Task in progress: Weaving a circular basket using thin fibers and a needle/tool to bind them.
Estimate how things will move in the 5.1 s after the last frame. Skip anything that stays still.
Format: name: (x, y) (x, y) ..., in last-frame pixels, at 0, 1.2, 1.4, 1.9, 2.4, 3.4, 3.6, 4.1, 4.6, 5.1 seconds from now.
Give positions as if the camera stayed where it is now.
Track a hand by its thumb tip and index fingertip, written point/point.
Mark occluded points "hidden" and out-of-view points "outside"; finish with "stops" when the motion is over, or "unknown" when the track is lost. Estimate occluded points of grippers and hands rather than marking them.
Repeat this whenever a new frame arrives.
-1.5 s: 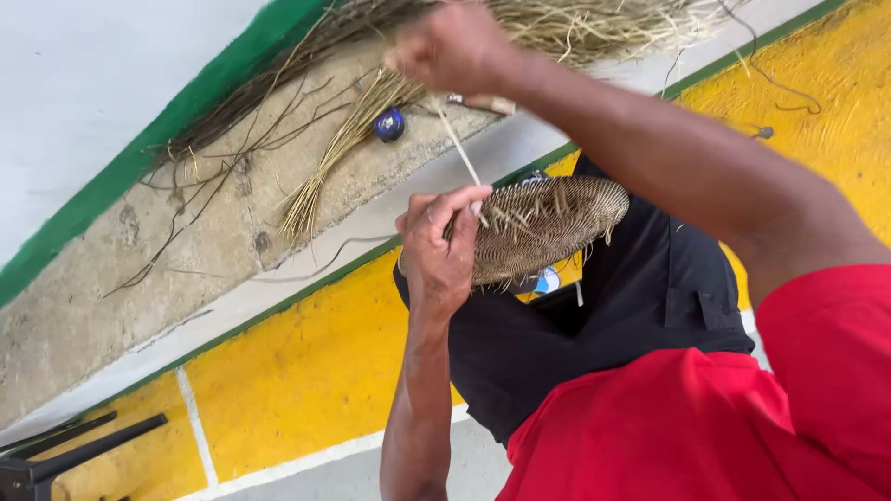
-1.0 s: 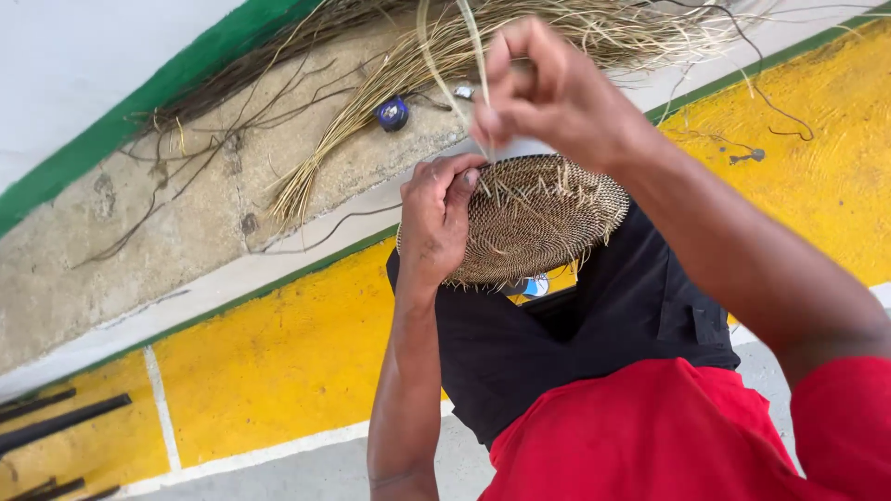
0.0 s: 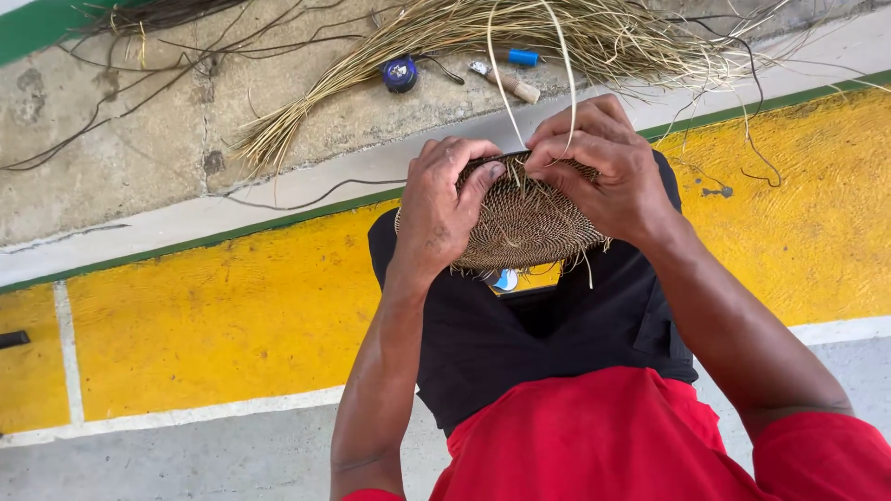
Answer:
round woven basket base: (507, 213) (514, 248) (519, 255) (516, 247) (509, 236) (534, 234) (530, 236) (543, 224) (523, 225) (512, 230)
pale binding fiber strand: (554, 21) (602, 292) (563, 367) (563, 181) (563, 203) (529, 100) (531, 173) (498, 90) (538, 67) (595, 33)
left hand: (500, 168)/(494, 153) (532, 264)/(538, 245) (521, 261)/(528, 239) (519, 238)/(517, 219) (531, 193)/(529, 184) (529, 214)/(551, 192) (524, 210)/(547, 189) (517, 205)/(535, 187) (520, 193)/(519, 170) (526, 199)/(522, 167)
right hand: (532, 178)/(536, 162) (562, 217)/(548, 214) (557, 244)/(542, 237) (543, 186)/(538, 181) (546, 154)/(533, 137) (544, 21)/(545, 35) (529, 138)/(523, 143) outside/(519, 2) unknown

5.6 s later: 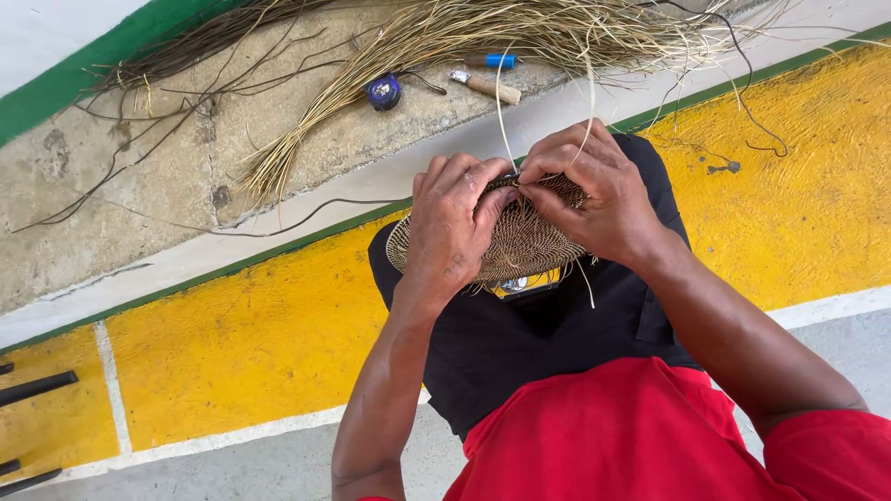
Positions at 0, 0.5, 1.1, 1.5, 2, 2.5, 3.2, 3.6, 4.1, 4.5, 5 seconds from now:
round woven basket base: (498, 230) (494, 229) (489, 234) (486, 236) (481, 236) (483, 248) (453, 244) (438, 231) (483, 228) (493, 227) (491, 232)
pale binding fiber strand: (582, 45) (584, 42) (573, 50) (577, 84) (583, 69) (550, 128) (559, 165) (508, 71) (468, 113) (496, 74) (514, 88)
blue-handled awl: (490, 60) (490, 60) (490, 60) (490, 60) (490, 60) (490, 60) (477, 70) (503, 83) (646, 273) (573, 254) (563, 260)
wooden-handled knife: (486, 86) (486, 86) (486, 86) (486, 86) (486, 86) (486, 86) (486, 86) (469, 99) stops
left hand: (512, 196)/(508, 164) (513, 200)/(514, 166) (506, 199)/(497, 178) (504, 197)/(500, 184) (502, 197)/(498, 183) (505, 232)/(500, 208) (486, 257)/(467, 238) (470, 229)/(453, 210) (503, 203)/(490, 187) (513, 216)/(502, 201) (513, 229)/(504, 218)
right hand: (527, 192)/(532, 174) (524, 193)/(529, 175) (524, 198)/(526, 182) (520, 203)/(521, 190) (523, 199)/(524, 187) (534, 236)/(527, 225) (493, 78)/(495, 77) (513, 94)/(519, 87) (640, 275)/(624, 224) (559, 256)/(542, 222) (557, 265)/(539, 229)

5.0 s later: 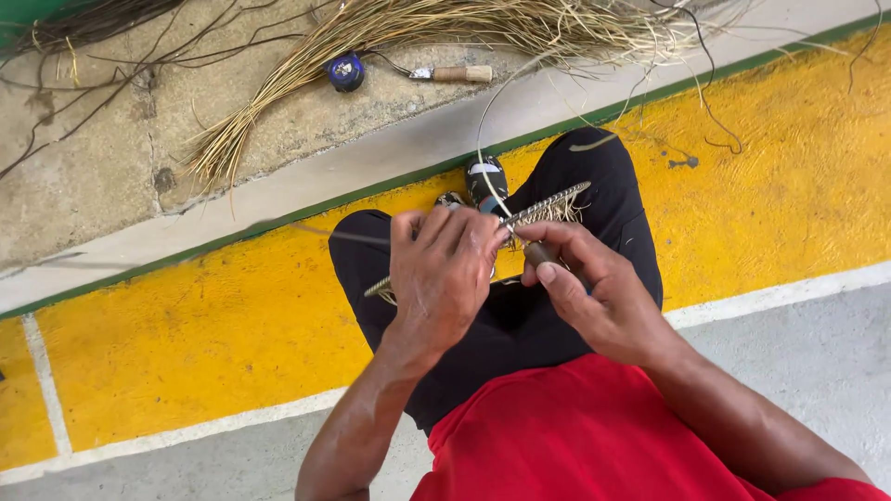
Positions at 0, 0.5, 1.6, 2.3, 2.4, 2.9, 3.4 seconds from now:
round woven basket base: (479, 237) (457, 242) (468, 249) stops
pale binding fiber strand: (507, 84) (468, 159) (516, 117) (516, 108) stops
blue-handled awl: (548, 263) (526, 256) (542, 291) (533, 288) (526, 277) (532, 288) (523, 282)
left hand: (501, 233)/(493, 223) (449, 261)/(405, 239) (492, 252)/(475, 241) (492, 255)/(474, 241) (491, 256)/(475, 241) (488, 254)/(470, 242) (483, 252)/(462, 241)
right hand: (543, 269)/(525, 231) (534, 262)/(511, 217) (536, 297)/(520, 251) (528, 294)/(513, 251) (528, 289)/(511, 251) (532, 297)/(513, 249) (527, 292)/(509, 239)

